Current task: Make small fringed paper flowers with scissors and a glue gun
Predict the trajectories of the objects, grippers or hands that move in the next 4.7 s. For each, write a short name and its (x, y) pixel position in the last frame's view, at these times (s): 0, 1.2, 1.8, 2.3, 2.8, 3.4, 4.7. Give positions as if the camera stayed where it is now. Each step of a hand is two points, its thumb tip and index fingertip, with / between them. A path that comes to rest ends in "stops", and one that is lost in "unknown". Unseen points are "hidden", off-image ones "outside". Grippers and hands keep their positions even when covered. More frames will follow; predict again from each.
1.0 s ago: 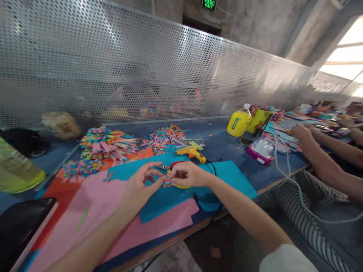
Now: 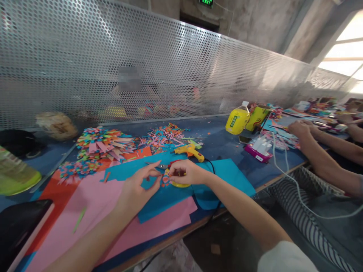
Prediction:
left hand: (159, 177)/(160, 162) (160, 179)/(161, 163) (159, 179)/(162, 161) (159, 176)/(156, 162) (156, 170)/(159, 168) (160, 176)/(161, 176) (163, 179)/(163, 181)

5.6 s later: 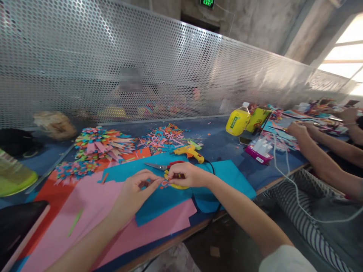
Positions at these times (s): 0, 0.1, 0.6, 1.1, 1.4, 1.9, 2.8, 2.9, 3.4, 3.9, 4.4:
small orange and pink paper flower: (164, 183) (164, 183) (164, 183) (165, 184) (166, 190) (165, 187) (161, 174) (164, 175) (160, 172) stops
left hand: (161, 180)/(161, 183) (161, 180)/(162, 182) (161, 179)/(163, 180) (160, 177)/(162, 174) (164, 182)/(164, 185) (164, 180)/(164, 183) (158, 171)/(161, 170) (163, 175)/(165, 173) (158, 174)/(158, 171) (161, 176)/(159, 174) (166, 181)/(165, 184)
right hand: (170, 184)/(170, 183) (170, 184)/(170, 183) (170, 184)/(171, 182) (172, 185)/(172, 184) (171, 191)/(172, 189) (171, 186)/(171, 185) (172, 175)/(168, 174) (174, 176)/(167, 177) (168, 175)/(168, 175) (167, 175)/(167, 173) (170, 173)/(168, 171)

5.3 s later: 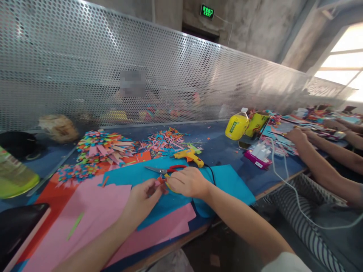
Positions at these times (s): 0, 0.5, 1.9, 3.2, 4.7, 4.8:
left hand: (164, 186)/(163, 193) (163, 185)/(162, 192) (160, 177)/(160, 177) (158, 181)/(155, 177) (159, 181)/(158, 171) (159, 180)/(158, 172)
right hand: (169, 182)/(174, 185) (169, 183)/(170, 183) (170, 176)/(172, 174) (170, 179)/(172, 180) stops

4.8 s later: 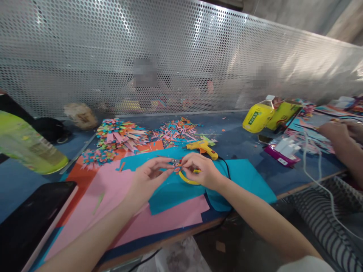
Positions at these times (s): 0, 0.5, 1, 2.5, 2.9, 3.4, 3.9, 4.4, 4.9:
left hand: (172, 170)/(171, 162) (171, 167)/(172, 160) (173, 172)/(172, 159) (171, 168)/(168, 154) (167, 163)/(166, 154) (172, 169)/(170, 157) stops
right hand: (185, 170)/(185, 172) (185, 169)/(187, 172) (184, 172)/(185, 173) (178, 175)/(184, 176) stops

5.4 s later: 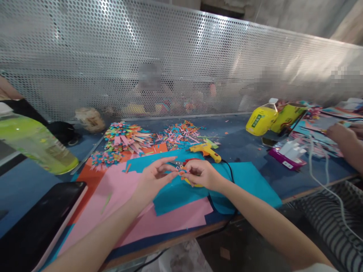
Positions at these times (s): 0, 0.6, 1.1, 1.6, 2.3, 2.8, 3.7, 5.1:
small orange and pink paper flower: (181, 171) (182, 168) (183, 165) (179, 167) (180, 167) (180, 169) (188, 153) (177, 189)
pink paper sheet: (116, 193) (116, 193) (116, 193) (116, 193) (116, 193) (116, 193) (116, 193) (122, 201)
left hand: (178, 172)/(175, 158) (176, 169)/(175, 157) (174, 167)/(174, 157) (176, 169)/(174, 161) (180, 173)/(177, 162) (180, 174)/(178, 164) (136, 147)/(137, 139) (137, 184)/(138, 174)
right hand: (183, 176)/(189, 176) (183, 176)/(190, 174) (184, 169)/(190, 172) (184, 168)/(185, 175) (183, 172)/(187, 175) (183, 172)/(186, 175) (190, 157)/(189, 160) (187, 172)/(181, 171)

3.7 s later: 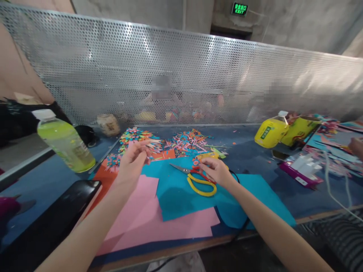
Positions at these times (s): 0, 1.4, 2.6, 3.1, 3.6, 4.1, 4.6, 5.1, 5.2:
small orange and pink paper flower: (196, 161) (184, 196) stops
yellow hot glue gun: (213, 156) (213, 156) (213, 156) (213, 156) (212, 157) (211, 157) (216, 147) stops
pink paper sheet: (136, 200) (135, 201) (132, 194) (126, 201) stops
left hand: (150, 152)/(151, 145) (147, 187)/(148, 178) (130, 170)/(139, 166) (141, 168)/(143, 164) unknown
right hand: (198, 165)/(196, 168) (194, 180)/(188, 178) (197, 183)/(193, 171) (199, 183)/(193, 171) (209, 160)/(213, 154) (207, 164)/(217, 160) (214, 154)/(221, 150) stops

